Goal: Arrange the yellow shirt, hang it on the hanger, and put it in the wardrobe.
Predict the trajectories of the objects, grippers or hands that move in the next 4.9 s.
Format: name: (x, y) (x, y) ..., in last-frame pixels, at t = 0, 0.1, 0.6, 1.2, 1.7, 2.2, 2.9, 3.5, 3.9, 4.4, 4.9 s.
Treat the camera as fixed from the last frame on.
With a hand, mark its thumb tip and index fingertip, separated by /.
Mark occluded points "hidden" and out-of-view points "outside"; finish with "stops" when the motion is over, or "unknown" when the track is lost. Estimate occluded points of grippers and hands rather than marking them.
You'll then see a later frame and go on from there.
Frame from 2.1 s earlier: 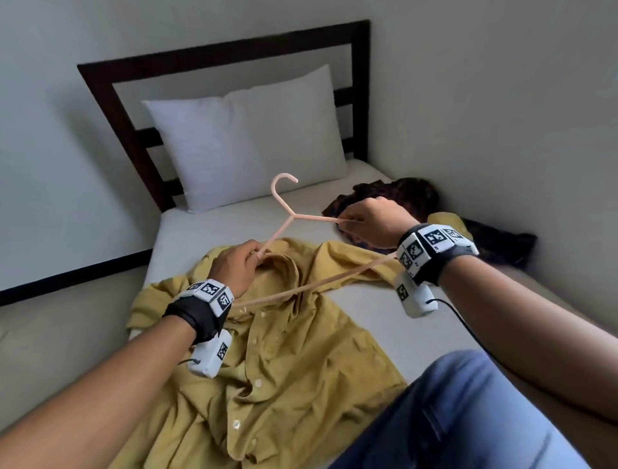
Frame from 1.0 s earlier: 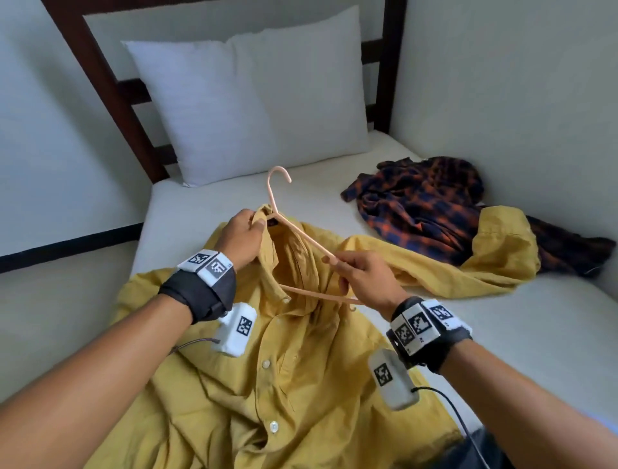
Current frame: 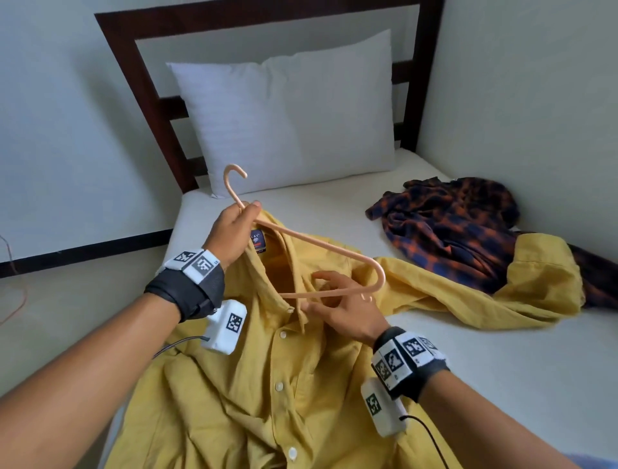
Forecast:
pink plastic hanger: (266, 224) (264, 226) (250, 231) (241, 241) (269, 248) (276, 288) stops
yellow button-up shirt: (285, 363) (283, 365) (290, 371) (296, 376) (283, 374) (304, 390) (294, 407) (282, 412) (290, 407) (279, 414) (285, 418)
left hand: (255, 200)/(260, 218) (254, 201)/(259, 219) (241, 202)/(247, 220) (240, 222)/(238, 239) (267, 226)/(254, 243) (316, 322)/(292, 331) (301, 383)/(287, 420) (276, 333)/(283, 318) (288, 326)/(289, 332) (278, 294)/(275, 292) (285, 310)/(285, 313)
right hand: (306, 300)/(313, 277) (302, 297)/(308, 275) (341, 280)/(337, 290) (339, 291)/(326, 271) (296, 322)/(284, 302) (315, 285)/(317, 278) (317, 309)/(308, 288) (314, 339)/(304, 302) (309, 322)/(302, 322) (286, 314)/(286, 326) (287, 318)/(286, 328)

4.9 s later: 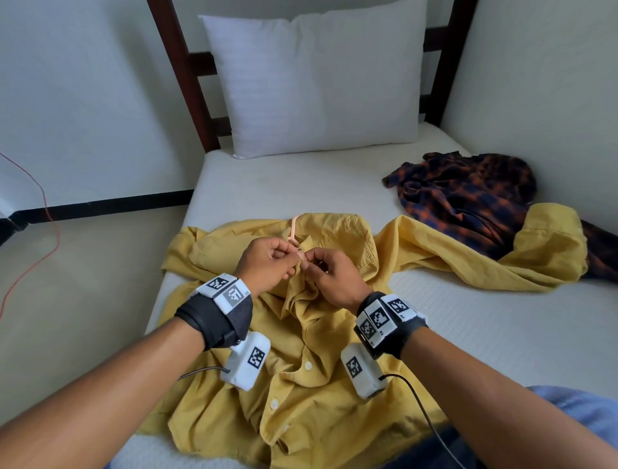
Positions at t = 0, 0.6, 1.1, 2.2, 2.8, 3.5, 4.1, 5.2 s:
yellow button-up shirt: (295, 338) (296, 339) (298, 340) (308, 338) (311, 340) stops
left hand: (300, 253)/(299, 256) (301, 259)/(295, 257) (293, 267)/(293, 265) (307, 265)/(309, 264) (308, 261)/(310, 257) stops
right hand: (302, 260)/(300, 268) (303, 265)/(299, 266) (314, 279)/(320, 281) (310, 271)/(320, 280) (314, 271)/(319, 275) (317, 264)/(325, 270) (313, 265)/(322, 271) (313, 263)/(317, 271)

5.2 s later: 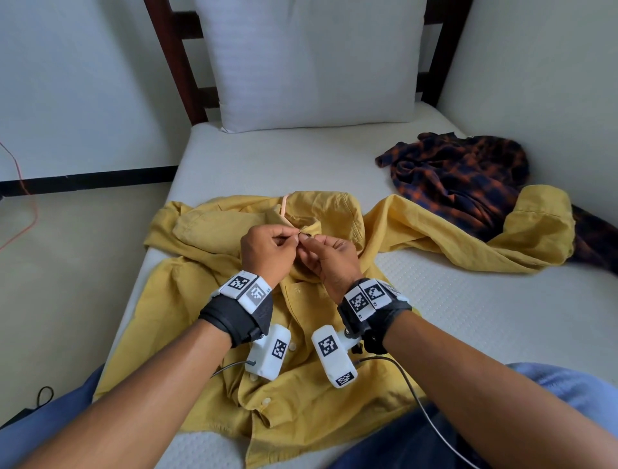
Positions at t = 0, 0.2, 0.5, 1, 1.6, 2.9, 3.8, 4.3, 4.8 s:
pink plastic hanger: (283, 214) (283, 214) (283, 214) (283, 214) (283, 214) (266, 189) outside outside outside
yellow button-up shirt: (297, 319) (297, 315) (294, 318) (290, 320) (288, 320) (274, 316) (269, 123) (318, 151) (299, 161)
left hand: (295, 235)/(299, 230) (293, 242)/(298, 233) (287, 247)/(290, 239) (285, 245)/(285, 244) (279, 251)/(282, 245) (235, 204)/(238, 198) outside outside/(119, 70) outside
right hand: (301, 240)/(305, 248) (297, 240)/(300, 246) (293, 246)/(294, 250) (292, 244)/(290, 251) (283, 248)/(292, 262) (299, 249)/(304, 209) outside outside outside

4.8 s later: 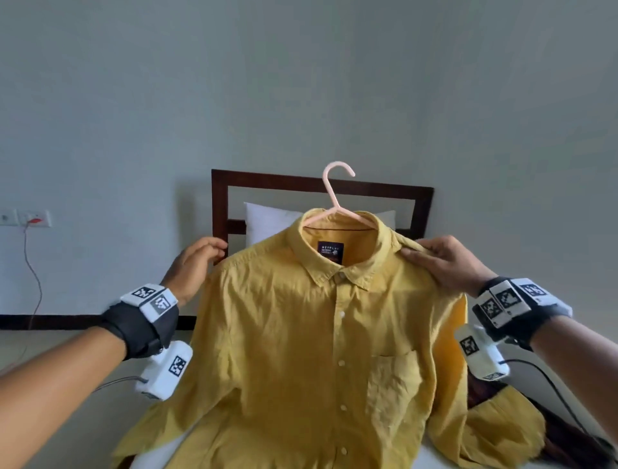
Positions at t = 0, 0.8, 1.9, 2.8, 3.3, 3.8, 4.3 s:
pink plastic hanger: (337, 209) (256, 56) (172, 196) outside outside outside outside
yellow button-up shirt: (328, 358) (252, 266) (196, 282) outside outside outside outside
left hand: (218, 247)/(231, 250) (143, 109)/(132, 113) (128, 229)/(121, 237) outside outside outside outside
right hand: (403, 253)/(400, 262) (341, 119)/(357, 135) (218, 217)/(238, 226) (31, 12)/(58, 30) outside outside outside

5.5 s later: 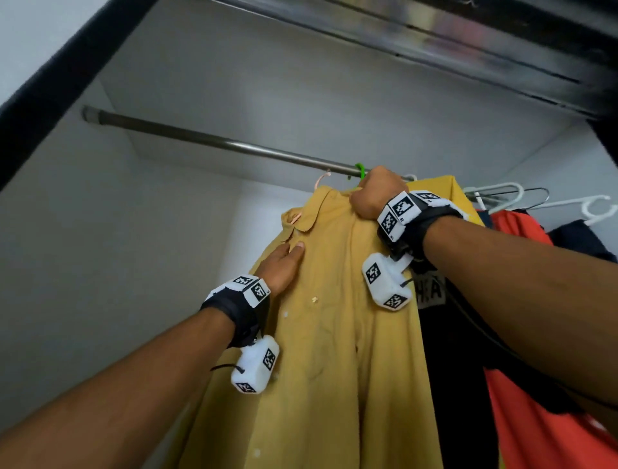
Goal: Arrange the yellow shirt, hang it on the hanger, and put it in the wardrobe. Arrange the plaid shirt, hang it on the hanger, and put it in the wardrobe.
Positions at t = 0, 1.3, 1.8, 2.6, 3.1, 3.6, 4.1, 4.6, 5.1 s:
pink plastic hanger: (311, 196) (366, 190) hidden hidden hidden hidden hidden hidden hidden
yellow button-up shirt: (319, 338) (397, 373) (437, 444) hidden hidden hidden hidden hidden hidden
left hand: (306, 235)/(298, 240) (402, 278)/(376, 264) outside unknown
right hand: (358, 195)/(362, 194) (505, 246)/(494, 229) outside unknown

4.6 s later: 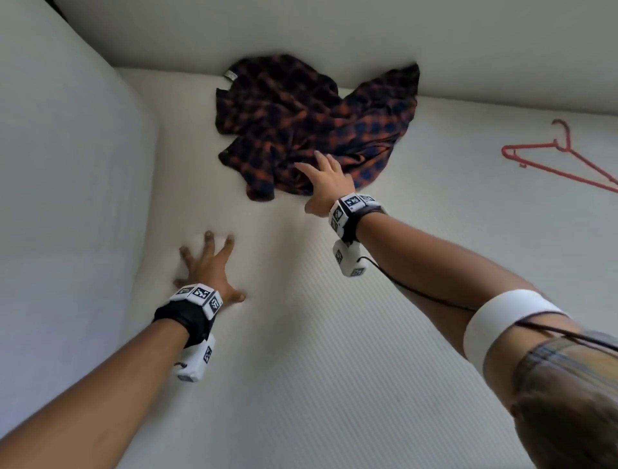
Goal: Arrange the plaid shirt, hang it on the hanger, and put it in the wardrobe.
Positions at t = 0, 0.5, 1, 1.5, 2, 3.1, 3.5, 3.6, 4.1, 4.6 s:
navy and orange plaid shirt: (314, 124) (313, 178) (302, 287) (315, 338) (313, 347) outside outside outside outside outside
left hand: (244, 298)/(231, 238) (233, 279)/(219, 239) (249, 311)/(226, 259) (295, 345)/(299, 324) (283, 383)/(273, 369) unknown
right hand: (313, 208)/(301, 168) (299, 295)/(302, 290) (308, 346)/(303, 303) outside/(324, 449) (396, 315)/(423, 309) unknown

